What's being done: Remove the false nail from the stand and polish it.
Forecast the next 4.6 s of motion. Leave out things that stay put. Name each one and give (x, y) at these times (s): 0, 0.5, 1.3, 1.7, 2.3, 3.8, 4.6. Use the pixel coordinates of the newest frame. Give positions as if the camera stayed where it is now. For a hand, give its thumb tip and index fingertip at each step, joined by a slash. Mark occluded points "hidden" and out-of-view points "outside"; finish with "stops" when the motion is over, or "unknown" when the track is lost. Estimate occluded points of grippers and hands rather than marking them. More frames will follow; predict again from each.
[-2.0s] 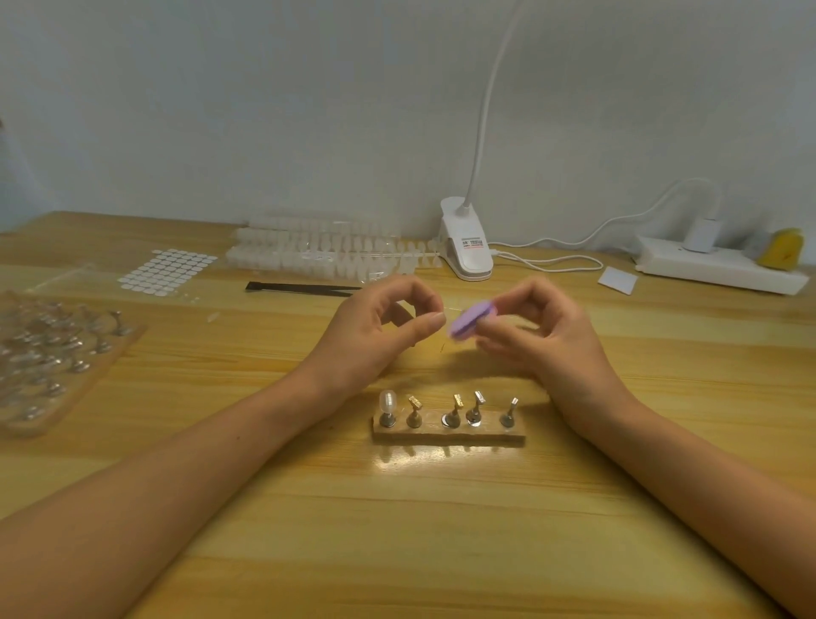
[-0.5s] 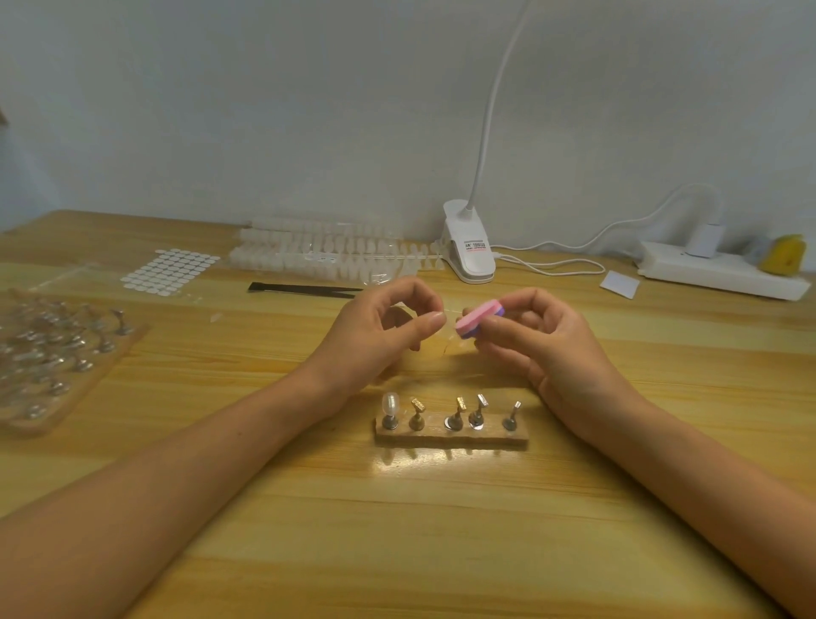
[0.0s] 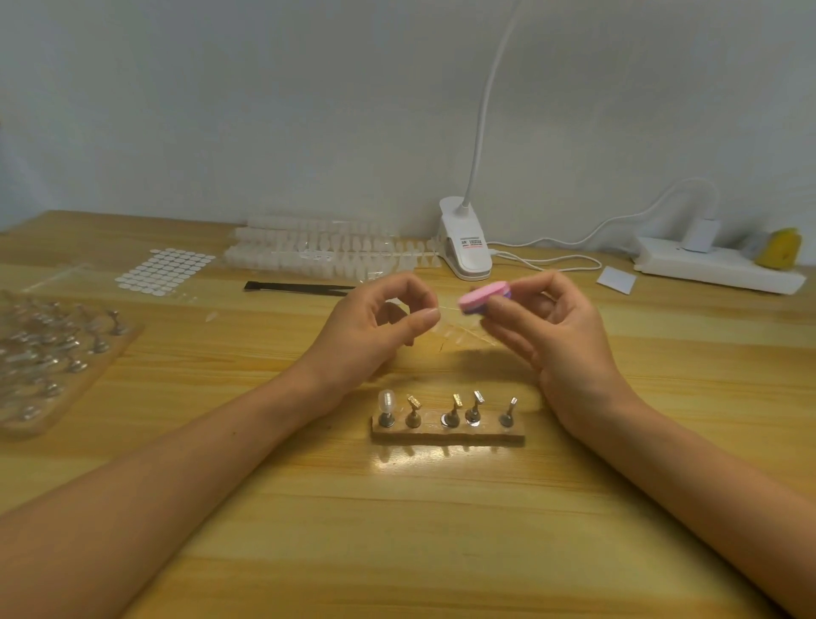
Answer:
pink and purple nail buffer: (483, 297) (456, 322) (467, 333) (472, 329) (472, 328) (449, 350) (464, 322)
clear false nail: (440, 310) hidden hidden hidden hidden (439, 332) (440, 335)
left hand: (443, 311)/(439, 313) (437, 310)/(432, 316) (410, 398)/(429, 384) (422, 386)/(423, 374) (398, 339)/(404, 337) (444, 330)/(438, 329) (444, 335)/(438, 337)
right hand: (486, 306)/(501, 291) (456, 329)/(479, 314) (466, 334)/(466, 316) (475, 327)/(470, 310) (473, 326)/(469, 310) (458, 350)/(467, 329) (464, 337)/(479, 319)

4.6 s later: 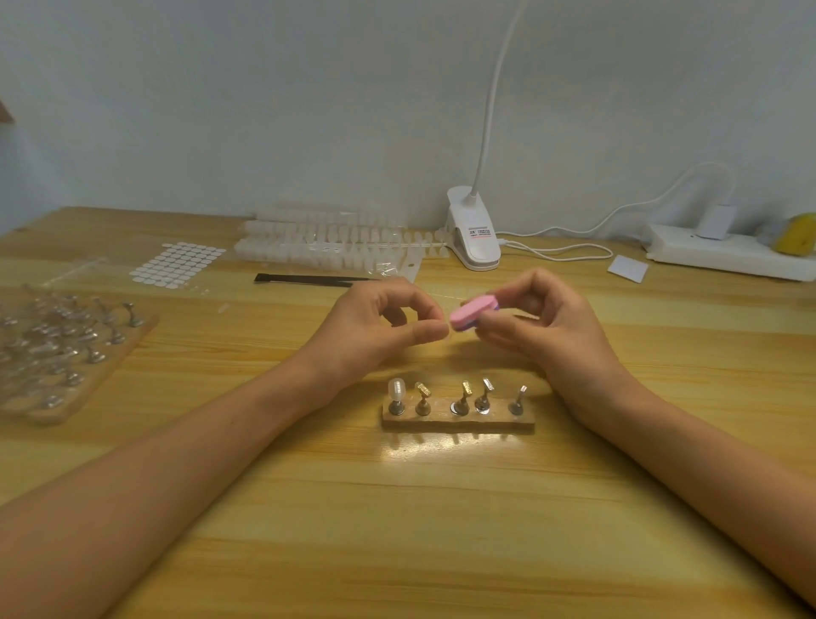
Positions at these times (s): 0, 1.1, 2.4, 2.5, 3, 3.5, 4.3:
pink and purple nail buffer: (473, 311) (489, 306) (474, 343) (474, 343) hidden hidden hidden
clear false nail: (449, 324) (461, 342) (459, 313) (465, 312) (456, 362) (427, 389) (425, 390)
left hand: (452, 324)/(447, 326) (464, 341)/(456, 339) (466, 304)/(462, 326) (473, 298)/(465, 317) (446, 419)/(433, 364) (446, 413)/(433, 394) (438, 411)/(432, 392)
right hand: (473, 327)/(488, 309) (495, 311)/(509, 296) (452, 333)/(450, 297) (459, 324)/(456, 290) (459, 375)/(452, 349) (428, 407)/(425, 380) (421, 407)/(420, 384)

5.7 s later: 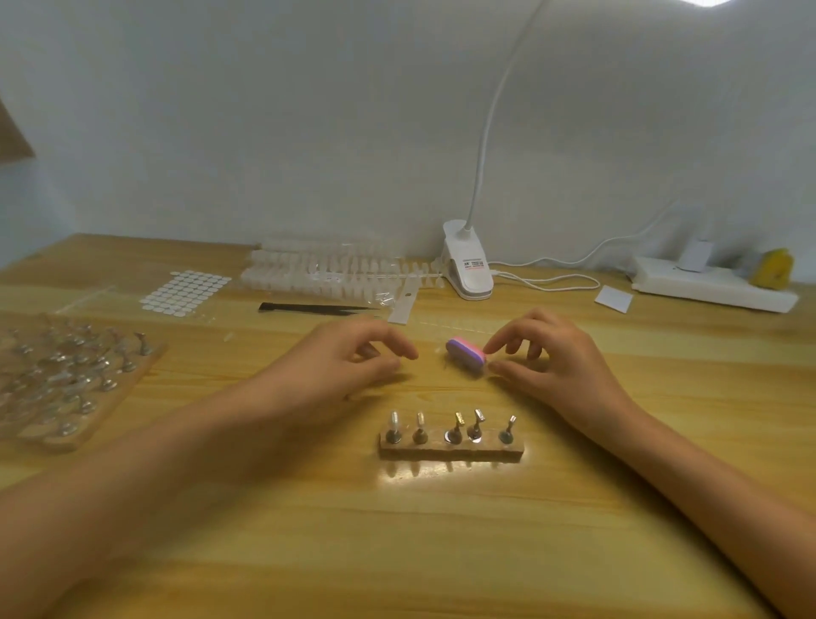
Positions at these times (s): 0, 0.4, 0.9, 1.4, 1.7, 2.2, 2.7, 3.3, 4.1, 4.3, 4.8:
pink and purple nail buffer: (465, 355) (455, 370) (450, 368) (448, 385) (448, 385) (448, 385) (448, 385) (469, 358) (461, 365) (454, 376) (457, 372)
clear false nail: hidden hidden hidden hidden (464, 335) (462, 331) (434, 316) (452, 354) stops
clear plastic nail tip strip: (474, 347) (481, 363) (485, 357) (477, 342) (472, 352) (470, 348) (464, 355) hidden hidden hidden hidden
left hand: (403, 359)/(423, 354) (461, 382)/(458, 363) (465, 375)/(457, 355) (468, 339)/(466, 313) (463, 339)/(459, 329) (461, 333)/(458, 329) (433, 315)/(431, 314) (455, 355)/(453, 355) stops
right hand: (489, 366)/(486, 350) (484, 371)/(490, 351) (502, 366)/(496, 326) (493, 338)/(490, 307) (476, 350)/(478, 315) (487, 346)/(478, 333) (498, 338)/(492, 315) (466, 368)/(462, 349) (471, 355)/(459, 345) stops

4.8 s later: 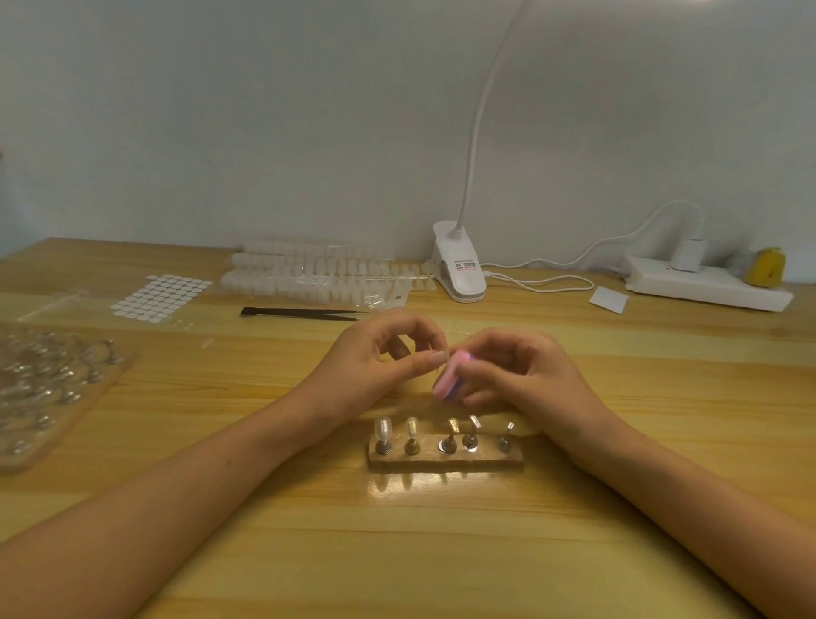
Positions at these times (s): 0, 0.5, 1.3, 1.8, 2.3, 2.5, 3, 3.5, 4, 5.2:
pink and purple nail buffer: (451, 376) (469, 354) (466, 361) (459, 374) (454, 381) (473, 353) (473, 352) (476, 347) (474, 349) (466, 358)
right hand: (464, 359)/(451, 355) (475, 345)/(463, 339) (469, 356)/(457, 349) (466, 357)/(456, 353) (462, 365)/(454, 359) (478, 349)/(466, 341) (475, 350)/(465, 339) (477, 348)/(468, 338) (479, 347)/(472, 334) (468, 354)/(463, 344)

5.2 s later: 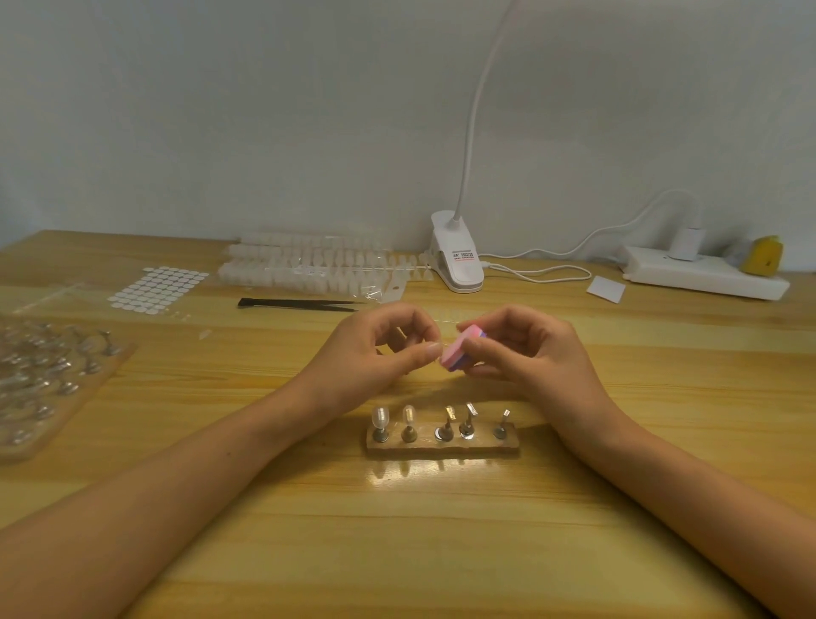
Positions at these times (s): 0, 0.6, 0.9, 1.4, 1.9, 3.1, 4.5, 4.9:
pink and purple nail buffer: (462, 347) (460, 350) (446, 376) (449, 371) (457, 360) (450, 376) stops
clear false nail: (442, 345) (443, 347) (440, 342) (443, 344) (441, 343) (438, 332) (450, 413) (449, 411)
left hand: (443, 346)/(441, 349) (443, 348)/(441, 350) (441, 345)/(439, 346) (444, 349)/(444, 351) (441, 347)/(441, 349) (449, 332)/(445, 348) (462, 435)/(452, 424) (455, 436)/(449, 425)
right hand: (463, 343)/(459, 333) (462, 346)/(456, 339) (452, 363)/(446, 356) (453, 358)/(447, 352) (463, 350)/(453, 345) (455, 369)/(453, 348) (448, 425)/(451, 409) (458, 454)/(451, 368)

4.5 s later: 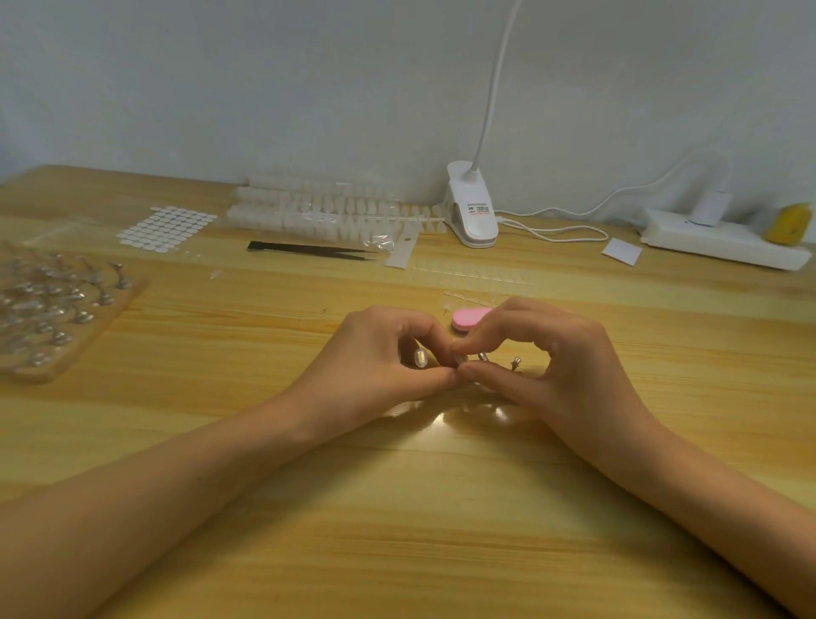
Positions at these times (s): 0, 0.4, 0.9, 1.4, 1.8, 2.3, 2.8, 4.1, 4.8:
pink and purple nail buffer: (471, 319) (471, 319) (471, 319) (471, 319) (471, 319) (471, 319) (471, 319) (459, 317) (468, 285)
clear false nail: hidden hidden hidden hidden hidden (451, 292) (461, 281) (434, 304) (449, 284)
clear plastic nail tip strip: (454, 306) (454, 306) (454, 306) (473, 301) (455, 299) (463, 286) (473, 280) hidden hidden
left hand: (472, 380)/(463, 369) (465, 381)/(460, 369) (458, 382)/(455, 362) (407, 288)/(426, 292) (435, 294)/(444, 279) (453, 292)/(449, 291) (460, 286)/(452, 286) (436, 307)/(429, 298) (453, 282)/(448, 281)
right hand: (458, 369)/(463, 354) (467, 398)/(464, 315) (471, 362)/(475, 295) (501, 311)/(498, 303) (482, 306)/(481, 286) (473, 280)/(473, 262) (480, 273)/(487, 274) (446, 340)/(441, 311) (453, 315)/(451, 272)

